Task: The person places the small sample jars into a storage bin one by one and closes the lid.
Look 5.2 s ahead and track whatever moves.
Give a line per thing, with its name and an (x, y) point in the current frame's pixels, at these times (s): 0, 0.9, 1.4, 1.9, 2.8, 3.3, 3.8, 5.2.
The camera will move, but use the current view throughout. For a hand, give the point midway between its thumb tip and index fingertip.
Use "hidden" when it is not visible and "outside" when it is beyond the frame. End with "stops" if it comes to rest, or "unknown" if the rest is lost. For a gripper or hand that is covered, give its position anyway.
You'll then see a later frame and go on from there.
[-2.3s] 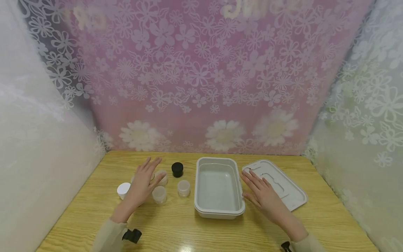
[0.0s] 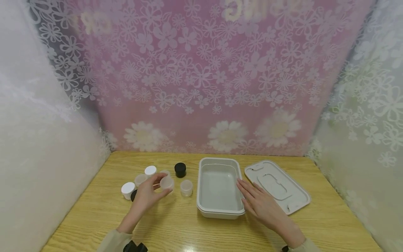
small translucent jar: (167, 184) (198, 174) (220, 183) (227, 197) (231, 205) stops
left hand: (174, 181) (205, 172) (227, 182) (235, 197) (241, 200) (232, 177) (207, 165) (193, 185)

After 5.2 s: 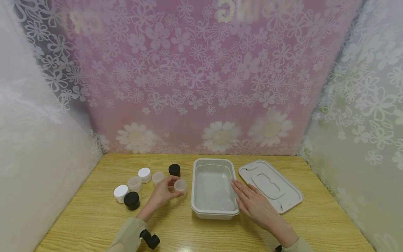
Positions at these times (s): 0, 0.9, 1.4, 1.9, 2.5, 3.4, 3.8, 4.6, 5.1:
small translucent jar: (180, 187) (193, 172) (211, 179) (219, 183) (220, 190) (224, 194) stops
left hand: (187, 186) (200, 171) (217, 178) (225, 183) (225, 189) (230, 190) (225, 176) (186, 162) (154, 167)

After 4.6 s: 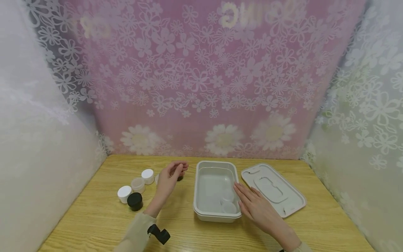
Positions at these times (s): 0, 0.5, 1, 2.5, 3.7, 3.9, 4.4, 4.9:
small black jar: (135, 202) (135, 202) (135, 202) (145, 199) (177, 175) (187, 173) (210, 174) (217, 174)
left hand: (189, 163) (158, 168) (146, 184) (153, 197) (185, 174) (194, 172) (216, 174) (224, 173)

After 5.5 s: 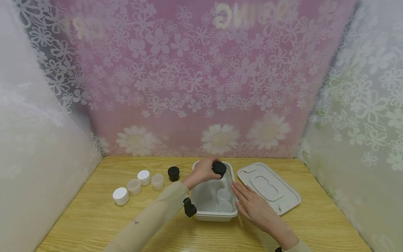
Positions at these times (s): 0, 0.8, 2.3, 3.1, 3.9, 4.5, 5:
small black jar: (219, 169) (219, 181) (220, 184) stops
left hand: (226, 169) (224, 181) (223, 174) (203, 158) (148, 159) (130, 177) (127, 190)

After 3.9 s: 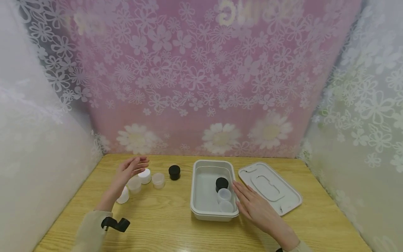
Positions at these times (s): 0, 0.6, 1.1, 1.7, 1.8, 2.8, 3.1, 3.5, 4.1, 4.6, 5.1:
small white jar: (124, 196) (124, 196) (124, 196) (121, 194) (120, 193) (152, 175) (167, 171) (186, 164) (207, 159) (215, 164) (216, 167)
left hand: (149, 158) (131, 175) (127, 189) (127, 192) (127, 191) (158, 174) (173, 170) (191, 163) (212, 159) (219, 163) (220, 167)

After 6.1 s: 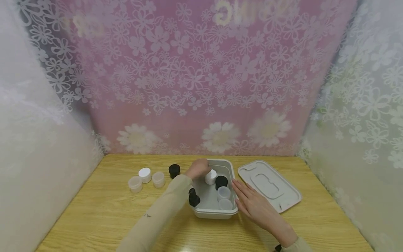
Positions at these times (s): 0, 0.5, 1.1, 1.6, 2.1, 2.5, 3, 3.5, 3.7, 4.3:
small white jar: (211, 176) (216, 175) (222, 172) stops

